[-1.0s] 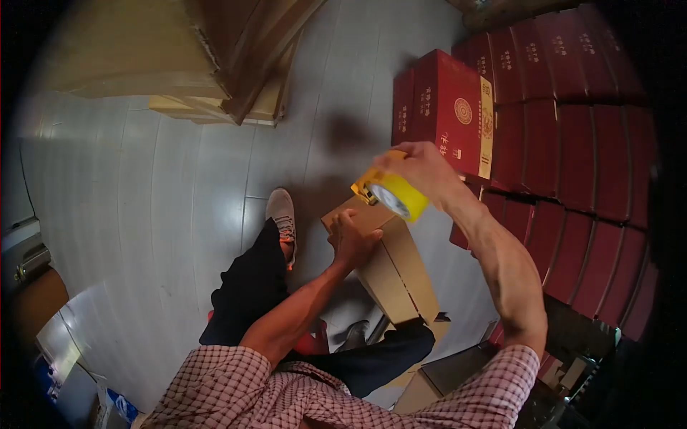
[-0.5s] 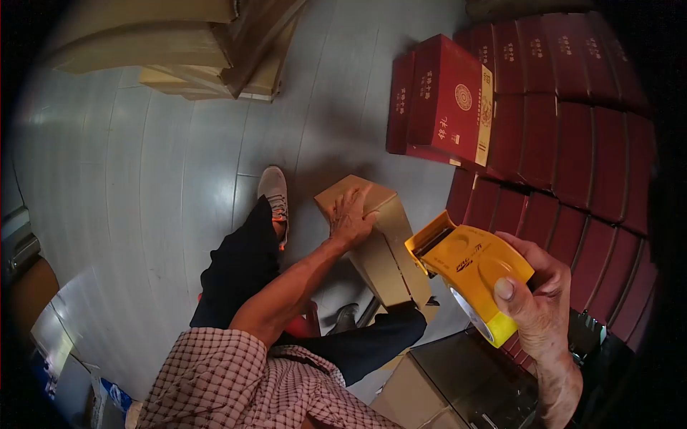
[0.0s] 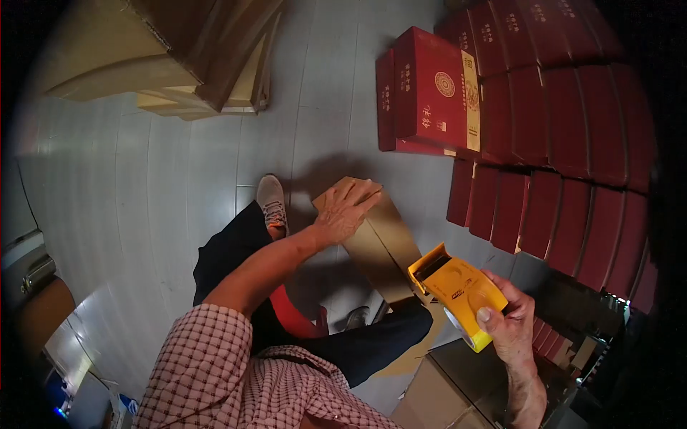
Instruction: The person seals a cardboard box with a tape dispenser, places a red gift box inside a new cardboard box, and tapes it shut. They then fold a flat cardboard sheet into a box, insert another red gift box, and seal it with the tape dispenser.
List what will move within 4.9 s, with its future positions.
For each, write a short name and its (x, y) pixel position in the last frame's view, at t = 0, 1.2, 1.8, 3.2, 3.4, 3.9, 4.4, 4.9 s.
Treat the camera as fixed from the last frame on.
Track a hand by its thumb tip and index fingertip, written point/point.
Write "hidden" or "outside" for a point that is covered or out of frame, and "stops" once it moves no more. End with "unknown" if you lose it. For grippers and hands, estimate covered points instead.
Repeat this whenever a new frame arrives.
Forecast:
yellow tape dispenser: (457, 296) (420, 292) (452, 334) (443, 330) (440, 330) (432, 324) (413, 303) (402, 298)
brown cardboard box: (374, 242) (393, 256) (393, 256) (409, 274) (402, 268) (415, 280) (408, 272) (423, 276)
left hand: (364, 219)/(377, 195) (370, 242)/(383, 197) (364, 233)/(383, 190) (437, 290)/(432, 280) (431, 284)/(428, 275) (445, 290)/(435, 274) (426, 291)/(436, 281) (439, 306)/(452, 298)
right hand: (478, 310)/(482, 274) (424, 293)/(426, 285) (454, 338)/(458, 326) (444, 332)/(442, 325) (442, 332)/(441, 325) (433, 325)/(432, 317) (416, 304)/(415, 294) (404, 299)/(403, 289)

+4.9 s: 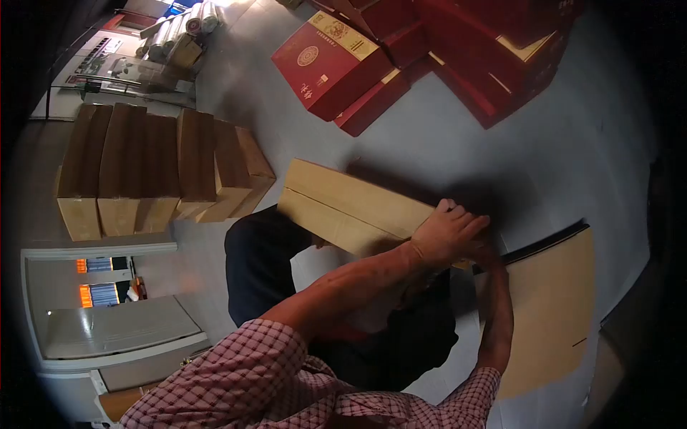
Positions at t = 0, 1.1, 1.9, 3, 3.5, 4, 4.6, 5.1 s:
yellow tape dispenser: (462, 263) (296, 199) (202, 230) (436, 248) (444, 333) (423, 344) (379, 365) (379, 365)
brown cardboard box: (365, 214) (364, 215) (318, 206) (342, 201) (349, 200) (344, 200) (327, 202) (325, 201)
left hand: (474, 245)/(484, 220) (294, 168)/(312, 176) (273, 183)/(276, 172) (275, 181)/(284, 178) (276, 179)/(289, 175) (278, 180)/(287, 175) stops
right hand: (464, 263)/(460, 251) (322, 214)/(356, 211) (304, 212)/(349, 210) (446, 219)/(455, 212) (432, 331)/(440, 339) (466, 226)/(473, 211) (324, 192)/(347, 145) (341, 181)/(372, 134)

